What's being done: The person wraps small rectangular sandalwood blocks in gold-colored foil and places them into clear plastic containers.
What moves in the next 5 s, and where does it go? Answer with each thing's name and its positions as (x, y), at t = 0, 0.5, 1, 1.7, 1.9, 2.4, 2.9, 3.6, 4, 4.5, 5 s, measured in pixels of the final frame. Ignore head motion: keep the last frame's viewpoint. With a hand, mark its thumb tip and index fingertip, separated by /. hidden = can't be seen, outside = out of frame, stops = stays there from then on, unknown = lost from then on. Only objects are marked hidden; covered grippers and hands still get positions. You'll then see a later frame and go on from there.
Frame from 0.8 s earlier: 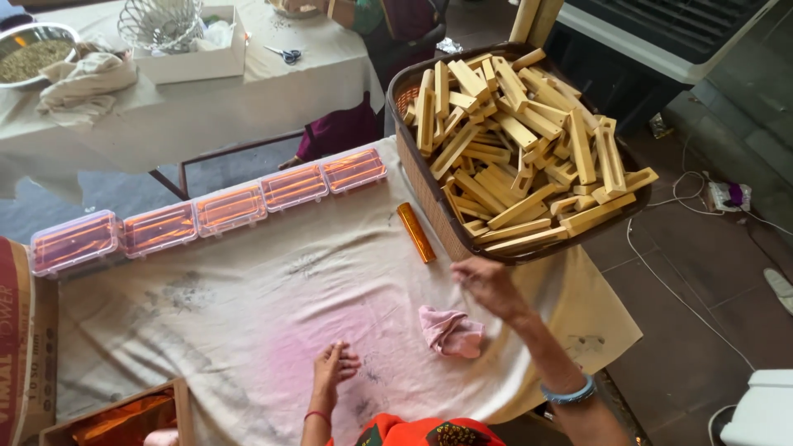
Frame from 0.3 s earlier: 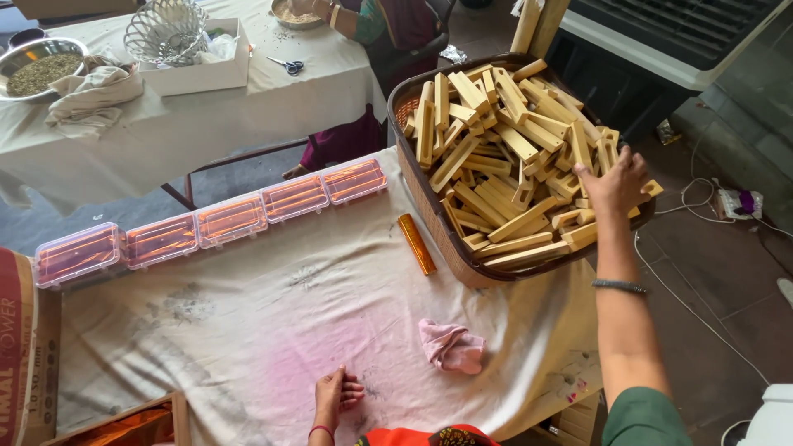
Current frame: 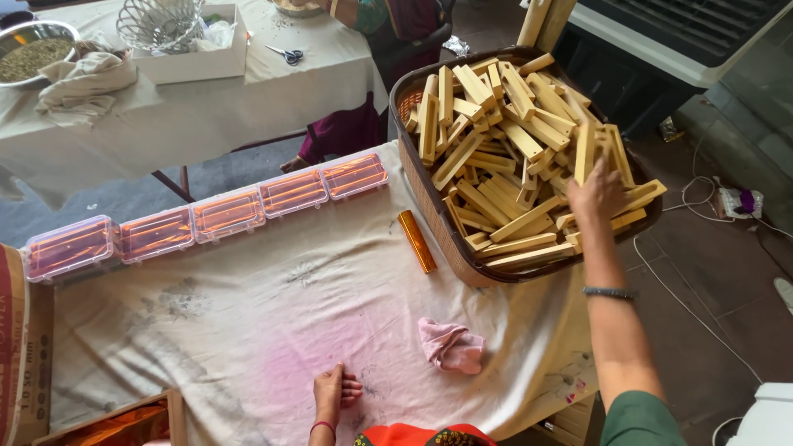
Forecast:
grooved sandalwood block: hidden hidden (472, 223) (482, 232) (417, 292) (316, 382) (323, 387) (327, 392) (313, 386) (304, 384) (315, 388)
sandalwood block with small hole: (585, 152) (486, 211) (488, 224) (495, 234) (422, 288) (355, 345) (406, 315) stops
pink cloth: (451, 346) (451, 346) (451, 346) (451, 346) (451, 346) (451, 346) (447, 355) (332, 348) (323, 373) (323, 391) (290, 382)
left hand: (339, 360)/(352, 376) (340, 360)/(353, 376) (344, 358)/(357, 373) (342, 385)/(354, 392) (341, 387)/(354, 390) (309, 370)/(321, 373) (311, 377)/(328, 383) (314, 380)/(334, 381) (302, 381)/(320, 370) (293, 378)/(311, 365) (272, 390)/(316, 360)
right hand: (570, 184)/(609, 157) (490, 235)/(499, 217) (490, 231)/(505, 210) (499, 244)/(494, 235) (443, 306)/(435, 302) (366, 357)/(370, 335) (444, 370)/(449, 350) (327, 369)/(345, 336) (321, 391)/(335, 367) (318, 407)/(329, 379) (300, 401)/(306, 361)

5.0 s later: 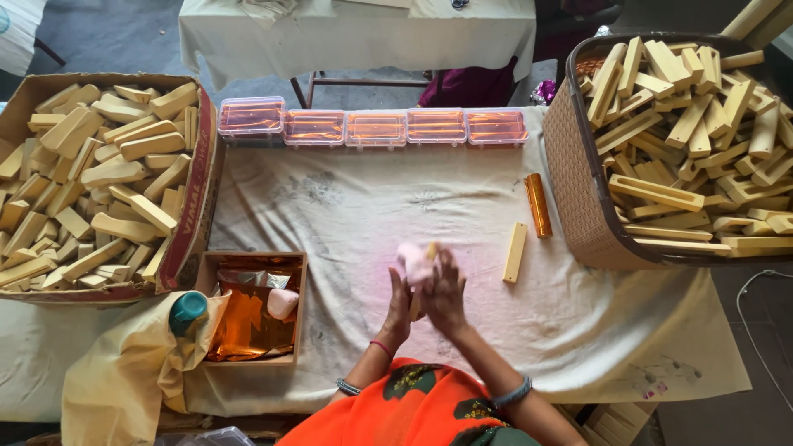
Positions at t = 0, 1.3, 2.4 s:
pink cloth: (416, 263) (437, 264) (422, 260)
left hand: (390, 269)/(423, 263) (412, 273)/(425, 287) (413, 271)/(426, 278)
right hand: (415, 284)/(429, 253) (437, 273)/(431, 258) (422, 277)/(421, 256)

